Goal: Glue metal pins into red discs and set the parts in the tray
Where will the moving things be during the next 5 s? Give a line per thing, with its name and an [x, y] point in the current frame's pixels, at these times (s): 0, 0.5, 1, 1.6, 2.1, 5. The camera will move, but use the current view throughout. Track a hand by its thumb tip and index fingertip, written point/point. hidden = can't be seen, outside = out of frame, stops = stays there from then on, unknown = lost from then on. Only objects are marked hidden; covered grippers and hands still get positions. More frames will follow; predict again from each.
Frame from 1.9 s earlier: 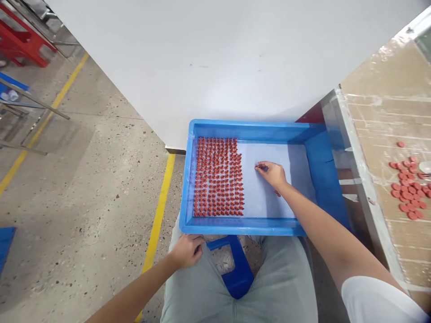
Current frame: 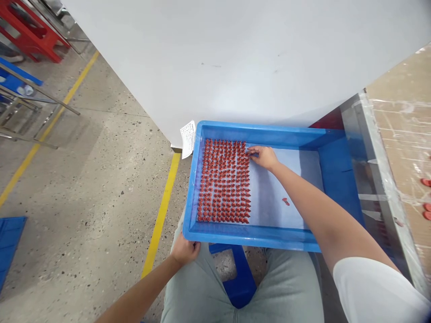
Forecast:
red disc with pin assembled: [286, 201] [286, 201] [285, 198] [273, 186] [276, 183] [256, 149]
right hand: [252, 157]/[246, 150] [271, 172]/[272, 169] [283, 200]/[286, 200] [271, 188]/[275, 184] [277, 190]/[273, 180] [256, 153]/[253, 149]

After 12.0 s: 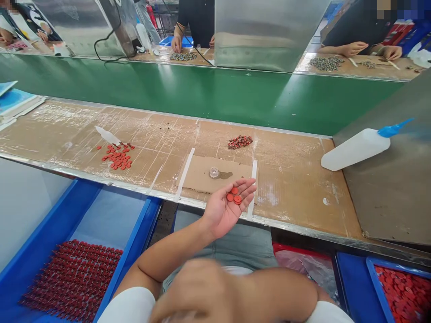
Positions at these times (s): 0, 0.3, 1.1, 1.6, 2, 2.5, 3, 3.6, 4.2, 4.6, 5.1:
red disc: hidden hidden [225, 203] [189, 176] [186, 168] [189, 167] [189, 168] [189, 168] [189, 169] [189, 169] [194, 171]
red metal pin: hidden hidden hidden [258, 140] [253, 137] [261, 138] [257, 152] [220, 159] [216, 166] [215, 167] [225, 159]
left hand: [234, 185]/[244, 180] [228, 187]/[242, 182] [221, 202]/[224, 196] [186, 178]/[187, 171] [185, 168]/[185, 163] [187, 170]/[187, 165] [189, 170]/[187, 166] [189, 170]/[188, 166] [188, 169]/[188, 166] [187, 170]/[187, 166] [193, 174]/[193, 169]
right hand: outside [236, 203]/[230, 191] [224, 203]/[226, 203] [252, 142]/[254, 138] [251, 140]/[250, 141] [257, 144]/[257, 142] [252, 154]/[253, 151] [218, 160]/[220, 154] [215, 168]/[213, 166] [214, 169]/[211, 167] [223, 159]/[225, 157]

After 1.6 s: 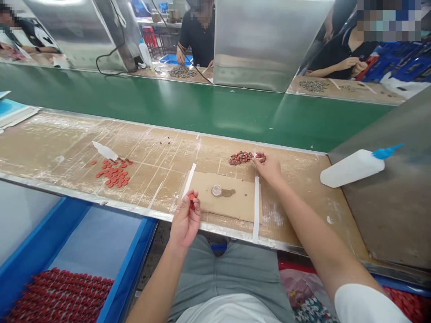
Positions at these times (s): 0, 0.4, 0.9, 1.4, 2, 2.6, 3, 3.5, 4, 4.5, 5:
red disc: [192, 196] [189, 186] [191, 186] [192, 187] [192, 187] [192, 188] [191, 188] [197, 191] [215, 209] [212, 211] [211, 212]
red metal pin: [259, 157] [253, 153] [261, 154] [259, 169] [224, 177] [219, 184] [218, 186] [229, 178] [229, 204] [221, 209] [219, 209]
left hand: [189, 198]/[190, 191] [188, 187]/[187, 181] [190, 189]/[189, 184] [191, 190]/[190, 184] [192, 190]/[191, 185] [190, 188]/[190, 184] [190, 189]/[189, 185] [196, 194]/[196, 189] [212, 210]/[215, 203] [211, 213]/[213, 206] [210, 213]/[212, 207]
right hand: [253, 158]/[255, 154] [251, 156]/[250, 156] [258, 160]/[257, 158] [253, 170]/[254, 167] [222, 178]/[223, 172] [218, 187]/[216, 184] [217, 187]/[215, 186] [228, 179]/[229, 176] [229, 208]/[232, 200] [222, 216]/[225, 208] [220, 216]/[223, 209]

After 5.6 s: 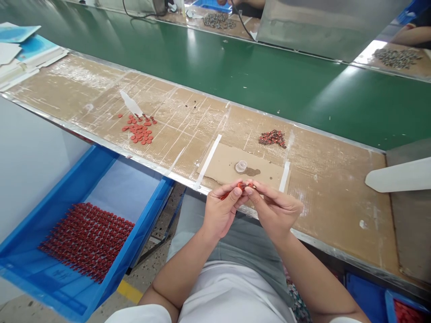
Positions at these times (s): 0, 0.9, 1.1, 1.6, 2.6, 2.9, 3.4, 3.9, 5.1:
red disc: [240, 186] [255, 192] [257, 192] [257, 192] [261, 193] [264, 194] [264, 196] [269, 198] [270, 198]
red metal pin: [249, 185] [265, 192] [266, 193] [267, 194] [271, 193] [274, 193] [273, 195] [277, 198] [281, 199]
left hand: [240, 188]/[240, 182] [256, 198]/[252, 187] [257, 198]/[254, 187] [258, 200]/[254, 188] [259, 200]/[257, 195] [259, 202]/[258, 198] [261, 204]/[259, 197] [266, 206]/[264, 201] [268, 205]/[266, 200]
right hand: [247, 192]/[254, 184] [259, 199]/[268, 192] [259, 199]/[270, 191] [259, 200]/[269, 192] [262, 193]/[269, 190] [263, 194]/[269, 192] [263, 195]/[269, 190] [266, 198]/[271, 189] [270, 200]/[278, 194]

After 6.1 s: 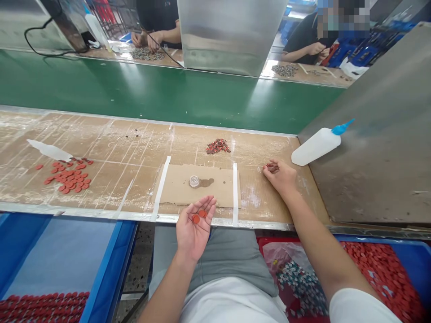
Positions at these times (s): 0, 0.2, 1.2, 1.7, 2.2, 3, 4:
handful of red discs: [197, 216] [200, 216] [208, 225] hidden hidden hidden hidden
red disc: hidden hidden [217, 220] [214, 214] [187, 204] [197, 199] [193, 199]
red metal pin: hidden hidden hidden hidden [232, 152] [206, 186] [199, 199]
left hand: [195, 203]/[206, 197] [196, 202]/[208, 194] [210, 212]/[220, 207] [212, 214]/[216, 208] [187, 208]/[184, 200] [195, 203]/[195, 194] [192, 199]/[192, 197]
right hand: [266, 167]/[269, 160] [268, 168]/[273, 162] [229, 223]/[220, 226] [224, 223]/[221, 224] [228, 153]/[230, 148] [204, 192]/[203, 188] [197, 203]/[198, 196]

